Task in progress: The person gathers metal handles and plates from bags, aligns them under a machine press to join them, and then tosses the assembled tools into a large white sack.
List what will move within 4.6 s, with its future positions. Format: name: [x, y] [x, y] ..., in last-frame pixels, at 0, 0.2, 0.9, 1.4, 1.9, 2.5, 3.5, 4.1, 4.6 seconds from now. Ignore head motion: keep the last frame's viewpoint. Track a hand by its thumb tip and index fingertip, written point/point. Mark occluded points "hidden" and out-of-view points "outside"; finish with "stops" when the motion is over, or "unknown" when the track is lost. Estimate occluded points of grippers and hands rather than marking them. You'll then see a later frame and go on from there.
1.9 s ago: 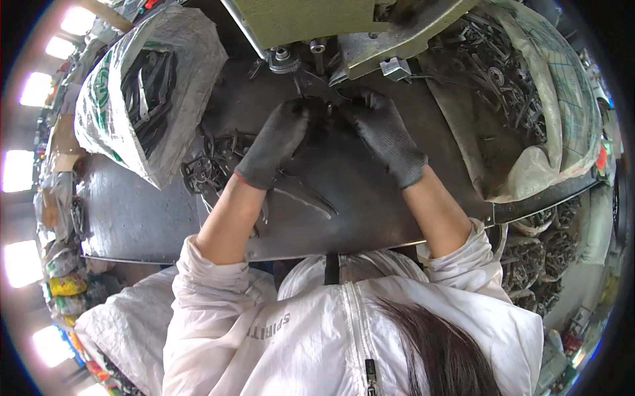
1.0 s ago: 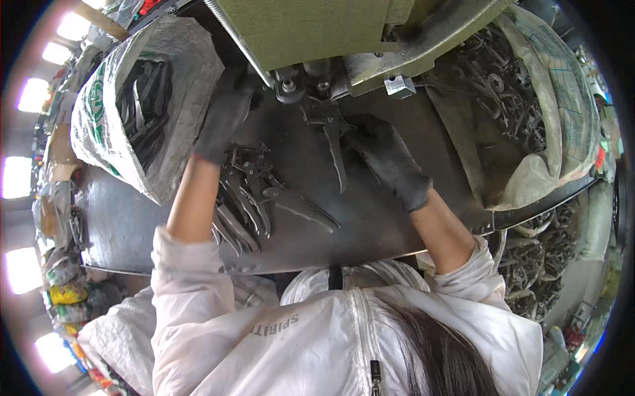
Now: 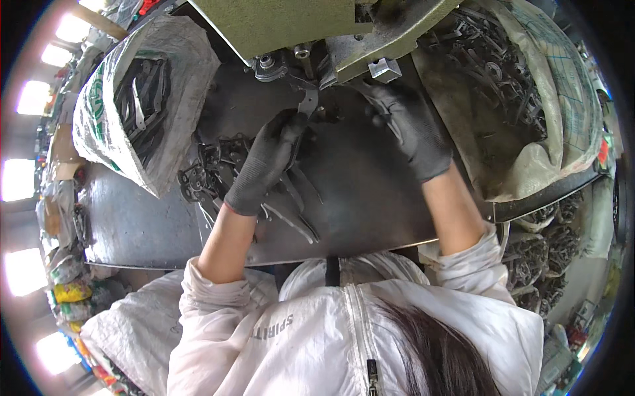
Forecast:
curved metal handle: [302, 121] [305, 119] [300, 136] [329, 141] [292, 135] hidden hidden hidden hidden
metal lever with round plate: [367, 93] [343, 104] [335, 113] [344, 117] [323, 117] hidden hidden hidden hidden
curved metal handle: hidden hidden hidden hidden hidden [265, 120] [302, 126] [311, 135] [324, 144]
left hand: [300, 118]/[306, 113] [304, 113]/[316, 110] [185, 112]/[189, 100] [194, 115]/[185, 113] [201, 118]/[200, 107] [276, 119]/[288, 124] [305, 109]/[317, 114] [214, 101]/[217, 98] [225, 126]/[230, 100]
right hand: [372, 100]/[365, 84] [342, 102]/[337, 97] [326, 108]/[326, 106] [337, 117]/[333, 116] [329, 127]/[327, 115] [504, 132]/[498, 116] [336, 111]/[331, 99] [334, 113]/[333, 104] [341, 126]/[337, 119]

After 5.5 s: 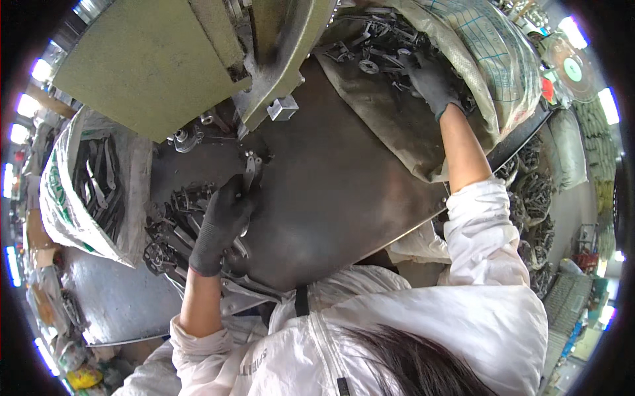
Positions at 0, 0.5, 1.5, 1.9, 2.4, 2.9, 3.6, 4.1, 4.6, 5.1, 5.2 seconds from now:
curved metal handle: [248, 188] [233, 195] [234, 175] [239, 170] [239, 178] [241, 183] [266, 183] [230, 182] [234, 233] stops
metal lever with round plate: hidden hidden [283, 134] [262, 147] [258, 147] [261, 157] [268, 159] hidden hidden hidden hidden
curved metal handle: hidden hidden hidden hidden hidden hidden [105, 188] [273, 183] [216, 181] [220, 179] [221, 180]
metal lever with round plate: hidden hidden hidden hidden hidden hidden hidden hidden hidden [366, 75] [321, 101]
left hand: [255, 193]/[251, 190] [241, 200]/[240, 198] [228, 173]/[233, 163] [230, 167]/[238, 157] [233, 161]/[237, 155] [207, 180]/[205, 171] [110, 208]/[105, 195] [281, 194]/[264, 178] [222, 174]/[222, 174] [217, 173]/[229, 174] [218, 176]/[228, 173]
right hand: [399, 59]/[411, 50] [408, 95]/[417, 95] [289, 139]/[284, 130] [263, 156]/[255, 141] [262, 160]/[255, 143] [259, 164]/[254, 148] [264, 171]/[257, 157] [273, 160]/[264, 150] [399, 92]/[418, 84] [370, 82]/[366, 60] [329, 109]/[320, 88]

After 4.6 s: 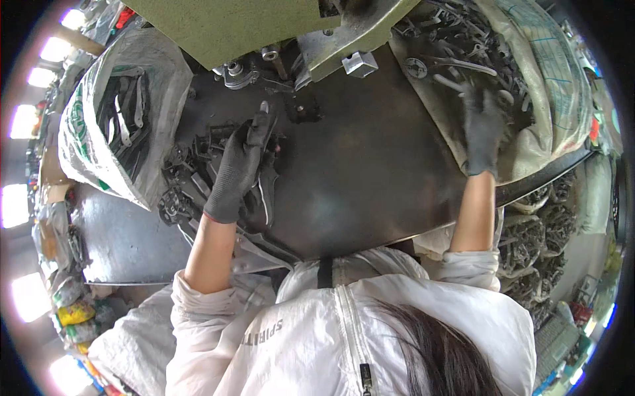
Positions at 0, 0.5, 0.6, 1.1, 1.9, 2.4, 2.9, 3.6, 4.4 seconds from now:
curved metal handle: [258, 131] [265, 129] [265, 131] [277, 126] [274, 141] [299, 150] hidden hidden hidden
metal lever with round plate: hidden [444, 58] [392, 72] [312, 104] [306, 109] [318, 121] hidden hidden hidden
curved metal handle: hidden hidden hidden hidden hidden [139, 131] [290, 138] [274, 128] [284, 136]
metal lever with round plate: hidden [341, 89] [341, 89] [341, 89] [341, 89] [341, 89] [354, 88] [319, 99] [310, 111]
left hand: [267, 124]/[266, 125] [263, 122]/[275, 125] [264, 125]/[273, 125] [275, 115]/[281, 112] [141, 134]/[134, 128] [143, 144]/[149, 140] [279, 149]/[287, 143] [271, 121]/[285, 119] [215, 91]/[214, 85]
right hand: [468, 86]/[485, 84] [446, 67]/[447, 43] [399, 82]/[393, 58] [304, 108]/[300, 100] [307, 117]/[304, 111] [316, 131]/[310, 126] [349, 112]/[349, 87] [320, 99]/[311, 95] [305, 115]/[305, 102]

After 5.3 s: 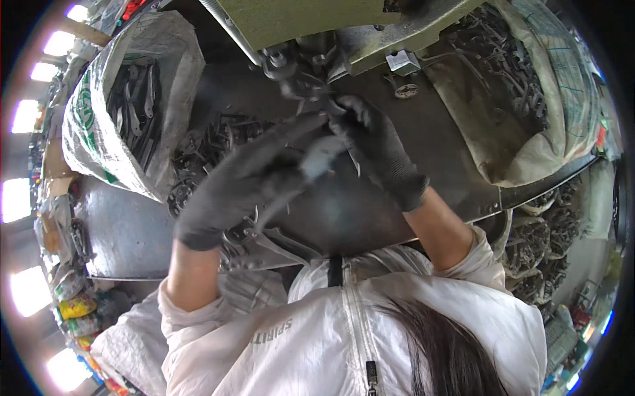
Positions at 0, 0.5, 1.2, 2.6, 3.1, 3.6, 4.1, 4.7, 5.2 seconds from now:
curved metal handle: [319, 117] [286, 199] [286, 199] hidden hidden hidden hidden hidden hidden
curved metal handle: [298, 180] [293, 125] [308, 121] [335, 137] hidden hidden hidden hidden hidden
metal lever with round plate: [403, 87] [393, 94] [351, 99] [372, 96] hidden hidden hidden hidden hidden
curved metal handle: hidden hidden hidden [205, 97] [301, 138] [301, 115] [306, 124] [310, 114] [338, 137]
metal lever with round plate: hidden hidden hidden hidden hidden [382, 89] [347, 106] [343, 100] [363, 111]
left hand: [303, 167]/[316, 124] [302, 126]/[302, 123] [309, 99]/[314, 96] [215, 62]/[216, 66] [315, 144]/[312, 137] [295, 110]/[304, 116] [307, 107]/[317, 112] [321, 32]/[321, 23] [218, 87]/[221, 75]
right hand: [337, 128]/[328, 115] [388, 82]/[386, 73] [340, 97]/[336, 88] [349, 111]/[350, 108] [444, 64]/[449, 53] [391, 93]/[381, 88] [345, 113]/[341, 98] [353, 111]/[345, 96] [354, 115]/[347, 109]

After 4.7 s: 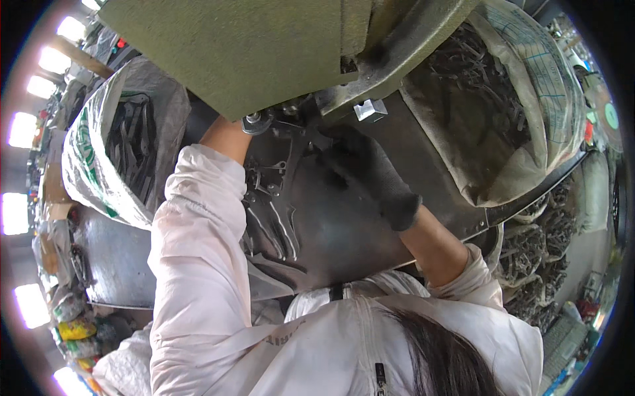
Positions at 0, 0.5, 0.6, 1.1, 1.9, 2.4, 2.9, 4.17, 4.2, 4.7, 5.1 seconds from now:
curved metal handle: [295, 156] [322, 177] [301, 172] hidden hidden hidden hidden hidden hidden hidden hidden
metal lever with round plate: [325, 142] [345, 149] [332, 150] hidden hidden hidden hidden hidden hidden hidden hidden
curved metal handle: hidden [201, 155] [226, 179] [291, 161] [288, 165] [297, 173] [300, 178] [273, 238] stops
metal lever with round plate: hidden hidden hidden hidden [324, 137] [325, 142] [330, 146] [290, 231] stops
curved metal handle: hidden hidden hidden hidden hidden hidden hidden [160, 161] [171, 173] [364, 181] [286, 163]
left hand: [304, 71]/[304, 61] [209, 135]/[212, 121] [243, 174]/[246, 151] [297, 174]/[293, 171] [296, 149]/[301, 142] [273, 145]/[269, 135] [206, 120]/[211, 106] [145, 164]/[153, 144] [160, 170]/[165, 150] [369, 212]/[370, 198] [287, 164]/[293, 162]
right hand: [334, 152]/[327, 137] [336, 155]/[330, 148] [331, 158]/[326, 153] [450, 91]/[455, 81] [324, 148]/[317, 134] [326, 147]/[321, 141] [323, 148]/[321, 143] [282, 110]/[263, 96] [287, 104]/[268, 89] [356, 117]/[344, 106] [357, 118]/[353, 103]

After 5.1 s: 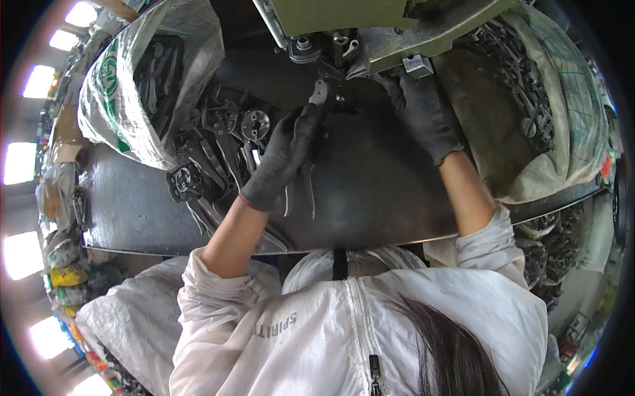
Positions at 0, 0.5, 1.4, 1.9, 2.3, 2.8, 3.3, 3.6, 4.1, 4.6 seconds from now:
curved metal handle: [314, 113] [320, 115] [316, 124] [342, 135] [311, 177] hidden hidden hidden hidden hidden
metal lever with round plate: [385, 79] [359, 93] [352, 102] [360, 115] [326, 178] hidden hidden hidden hidden hidden
bunch of assembled metal tools: [226, 153] [226, 153] [226, 153] [226, 153] [204, 180] [204, 135] [195, 123] [185, 119] [198, 130] [269, 178]
left hand: [315, 113]/[320, 115] [326, 101]/[336, 99] [243, 217]/[209, 200] [234, 226]/[185, 207] [186, 192]/[174, 191] [195, 156]/[177, 148] [175, 136]/[182, 122] [170, 136]/[186, 114] [183, 150]/[199, 130] [270, 216]/[270, 194]
right hand: [390, 83]/[388, 69] [352, 94]/[346, 89] [350, 105]/[347, 98] [355, 117]/[350, 111] [323, 164]/[311, 146] [244, 95]/[242, 79] [220, 74]/[217, 65] [194, 88]/[196, 73] [218, 110]/[210, 94] [272, 190]/[248, 182]

